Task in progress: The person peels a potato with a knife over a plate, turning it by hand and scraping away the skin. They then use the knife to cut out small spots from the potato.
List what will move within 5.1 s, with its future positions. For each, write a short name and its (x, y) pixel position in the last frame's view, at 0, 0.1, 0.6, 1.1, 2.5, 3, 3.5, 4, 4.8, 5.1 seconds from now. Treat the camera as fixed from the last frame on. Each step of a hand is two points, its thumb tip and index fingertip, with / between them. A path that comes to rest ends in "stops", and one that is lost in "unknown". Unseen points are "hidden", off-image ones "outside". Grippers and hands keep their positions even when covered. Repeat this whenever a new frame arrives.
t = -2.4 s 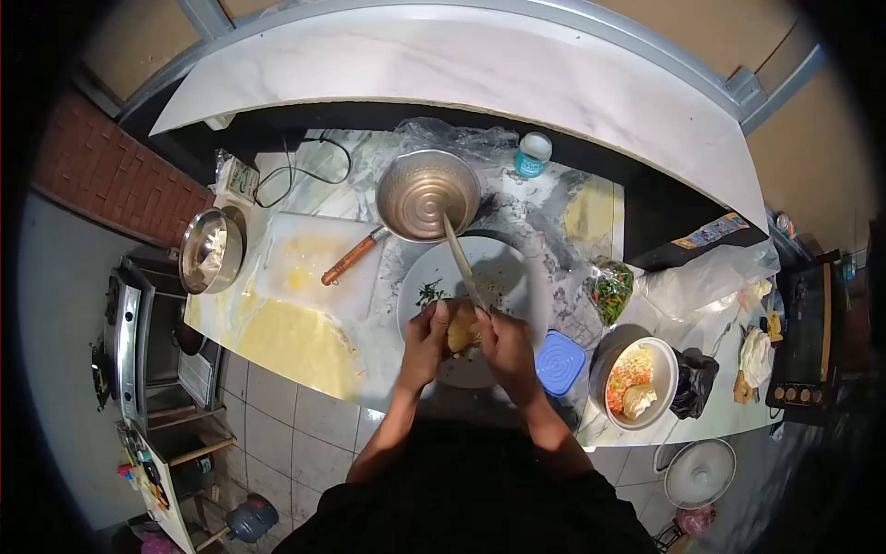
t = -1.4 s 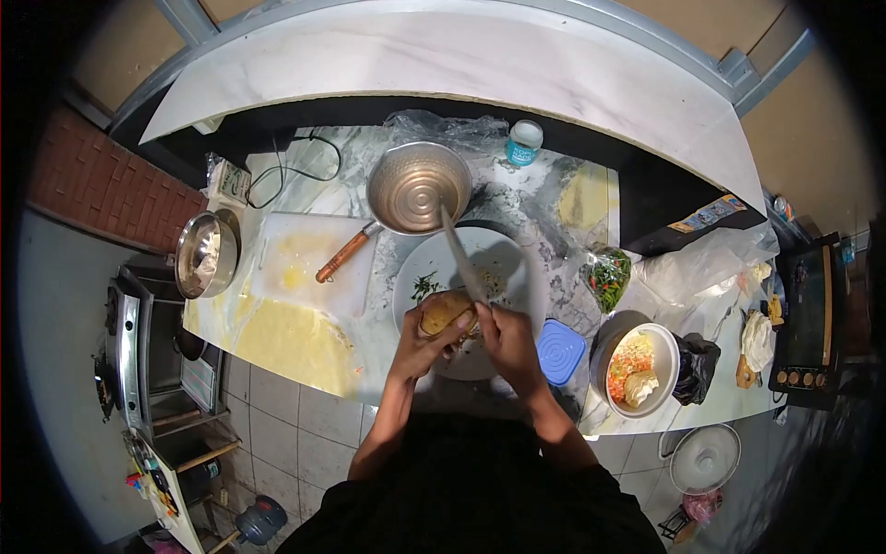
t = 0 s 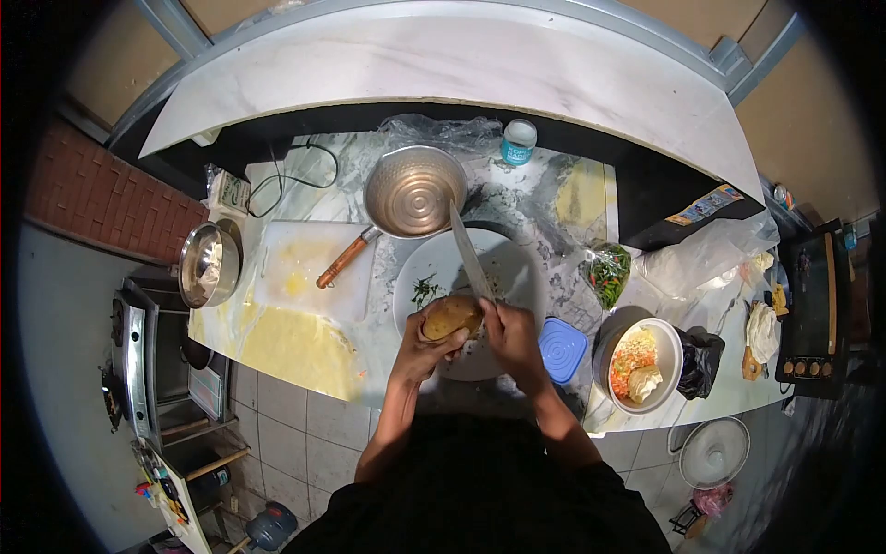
kitchen knife: (473, 267) (481, 267) (464, 274) (465, 270) (475, 271) (462, 275) (450, 294) (467, 286) (468, 277) (472, 276)
left hand: (475, 331)/(465, 307) (473, 335)/(468, 306) (475, 337)/(465, 306) (473, 338)/(464, 307) (466, 331)/(455, 306) (462, 329)/(452, 303) (457, 322)/(448, 300) (466, 334)/(458, 303) (467, 349)/(454, 318) (471, 340)/(457, 307)
right hand: (484, 304)/(486, 316) (489, 301)/(494, 318) (477, 314)/(483, 329) (478, 311)/(483, 323) (489, 307)/(493, 319) (480, 313)/(487, 326) (475, 327)/(487, 338) (485, 319)/(496, 335) (485, 315)/(489, 322) (491, 313)/(499, 326)

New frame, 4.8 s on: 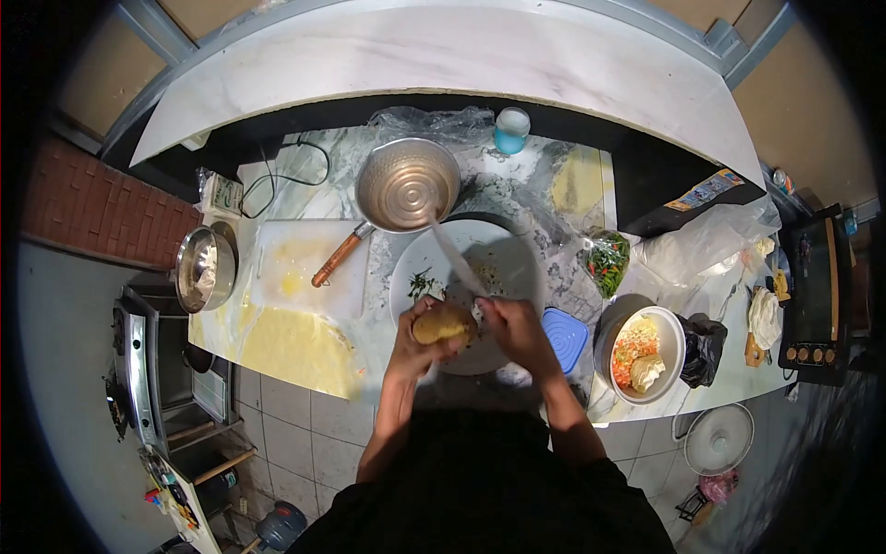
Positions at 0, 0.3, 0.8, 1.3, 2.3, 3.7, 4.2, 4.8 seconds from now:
kitchen knife: (464, 270) (468, 269) (441, 290) (452, 288) (461, 283) (442, 284) (459, 279) (455, 283)
left hand: (465, 344)/(450, 313) (469, 335)/(453, 301) (474, 335)/(453, 301) (472, 332)/(451, 296) (462, 328)/(443, 299) (436, 297)/(432, 285) (440, 294)/(434, 283) (426, 295)/(433, 286)
right hand: (482, 308)/(486, 315) (488, 307)/(496, 319) (474, 323)/(487, 333) (484, 320)/(500, 331) (485, 317)/(499, 330) (465, 319)/(476, 332) (476, 311)/(484, 326) (477, 310)/(487, 326)

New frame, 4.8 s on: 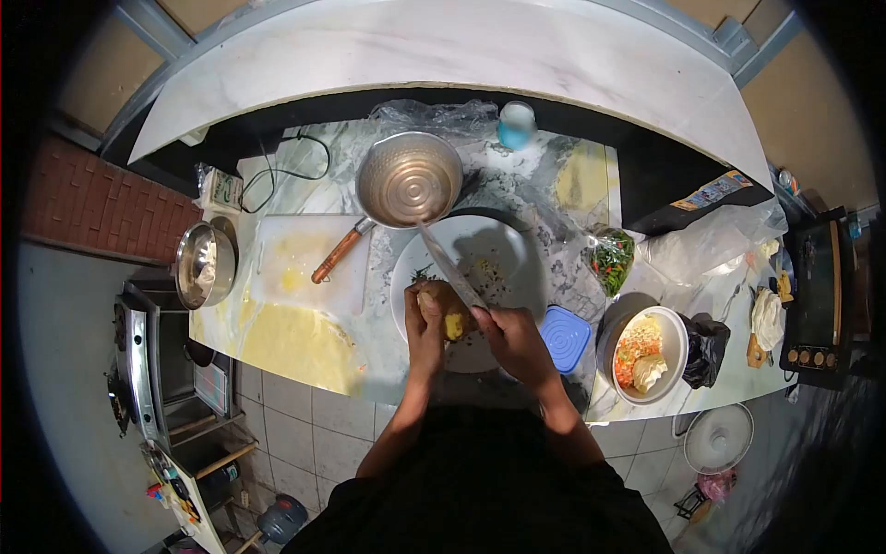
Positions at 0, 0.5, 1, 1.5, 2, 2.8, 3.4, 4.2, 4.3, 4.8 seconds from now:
potato: (444, 309) (458, 314) (455, 308) (454, 310) (459, 312) (465, 324) (471, 322) (467, 318) stops
left hand: (427, 293)/(434, 283) (432, 295)/(449, 288) (437, 291)/(447, 274) (477, 327)/(458, 279) (477, 330)/(462, 287) (484, 347)/(466, 294) (485, 347)/(471, 294) (482, 342)/(469, 291) (481, 340)/(469, 288) (475, 342)/(462, 292)

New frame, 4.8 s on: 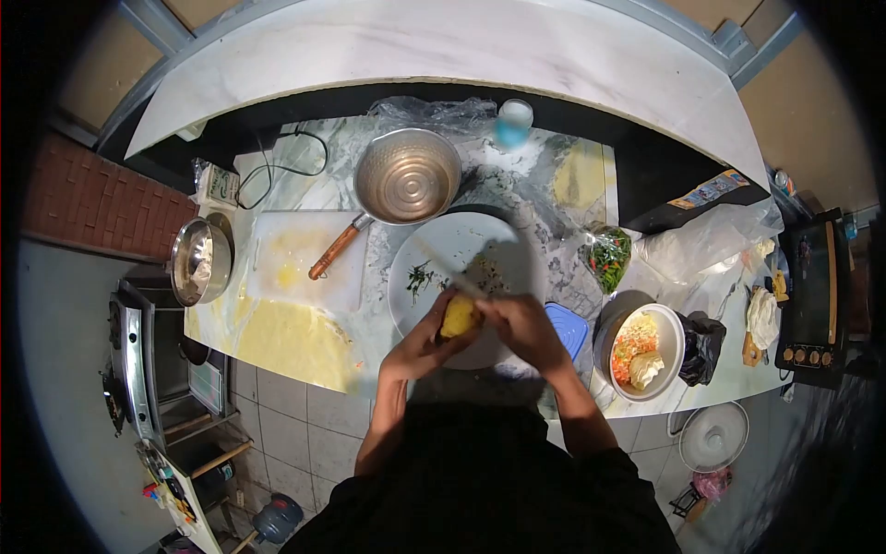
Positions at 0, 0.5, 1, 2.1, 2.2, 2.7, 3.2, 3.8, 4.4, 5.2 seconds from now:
kitchen knife: (460, 278) (460, 270) (448, 289) (458, 281) (445, 291) (454, 287) (460, 274) (442, 288) (444, 294) (456, 272)
right hand: (482, 308)/(490, 316) (484, 300)/(495, 311) (479, 308)/(486, 320) (483, 313)/(489, 324) (474, 323)/(485, 331) (484, 316)/(491, 330) (477, 315)/(484, 326) (471, 320)/(483, 329) (471, 327)/(482, 336) (480, 310)/(486, 319)

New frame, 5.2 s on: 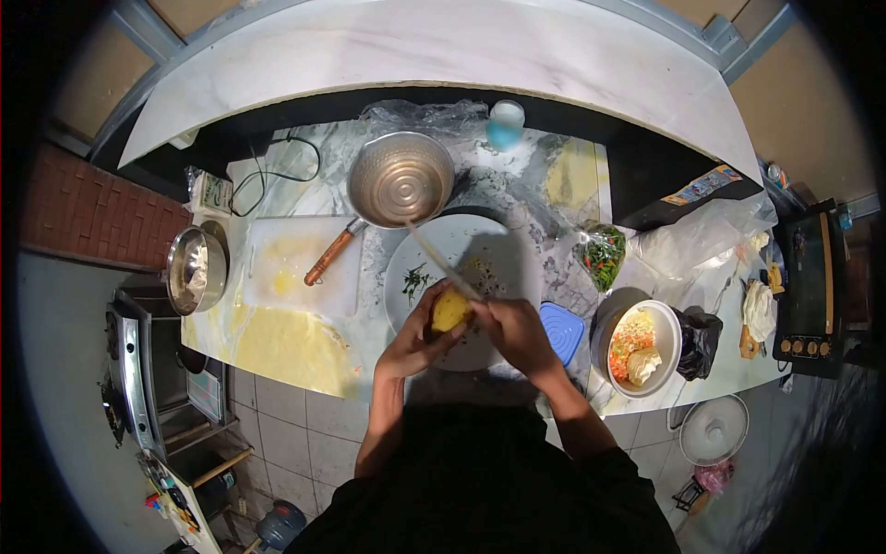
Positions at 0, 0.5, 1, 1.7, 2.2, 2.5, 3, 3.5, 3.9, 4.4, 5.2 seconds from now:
potato: (451, 309) (457, 313) (456, 312) (456, 317) (458, 318) (457, 327) (454, 325) (458, 320) (461, 322) (449, 325) (444, 323)
kitchen knife: (451, 274) (460, 278) (460, 275) (464, 265) (454, 278) (480, 262) (447, 285) (458, 284) (471, 272) (449, 285) (446, 280)
left hand: (464, 331)/(452, 289) (473, 336)/(454, 287) (471, 338)/(456, 286) (469, 342)/(455, 290) (474, 342)/(457, 291) (469, 355)/(456, 296) (477, 343)/(470, 295) (477, 338)/(461, 297) (478, 345)/(468, 300) (471, 343)/(460, 304) (467, 342)/(451, 306)
right hand: (476, 312)/(483, 320) (480, 301)/(489, 315) (475, 316)/(480, 324) (482, 304)/(491, 317) (479, 311)/(486, 322) (498, 289)/(504, 304) (475, 319)/(486, 330) (486, 316)/(501, 327) (493, 304)/(502, 315) (476, 316)/(484, 328) (474, 317)/(485, 326)

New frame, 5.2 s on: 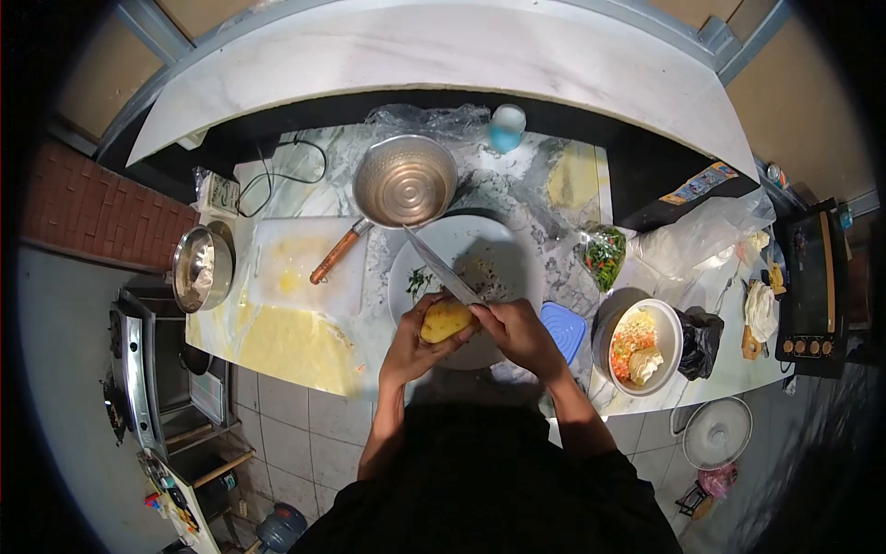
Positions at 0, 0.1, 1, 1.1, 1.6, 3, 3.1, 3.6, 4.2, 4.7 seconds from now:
potato: (447, 320) (449, 326) (442, 315) (436, 307) (437, 315) (433, 312) (434, 315) (436, 318) (439, 313) (439, 278)
kitchen knife: (448, 277) (474, 265) (485, 257) (465, 271) (431, 279) (437, 273) (435, 274) (472, 255) (440, 279) (462, 255)
left hand: (469, 338)/(454, 303) (470, 340)/(456, 301) (462, 323)/(443, 289) (458, 317)/(438, 283) (464, 325)/(444, 291) (462, 321)/(441, 288) (463, 322)/(442, 293) (454, 327)/(424, 298) (460, 324)/(427, 290) (460, 313)/(441, 321)
right hand: (476, 313)/(487, 323) (489, 299)/(499, 312) (496, 297)/(507, 311) (495, 304)/(509, 318) (462, 307)/(476, 317) (466, 307)/(483, 320) (462, 309)/(478, 321) (487, 290)/(497, 306) (468, 311)/(480, 319) (482, 295)/(491, 307)

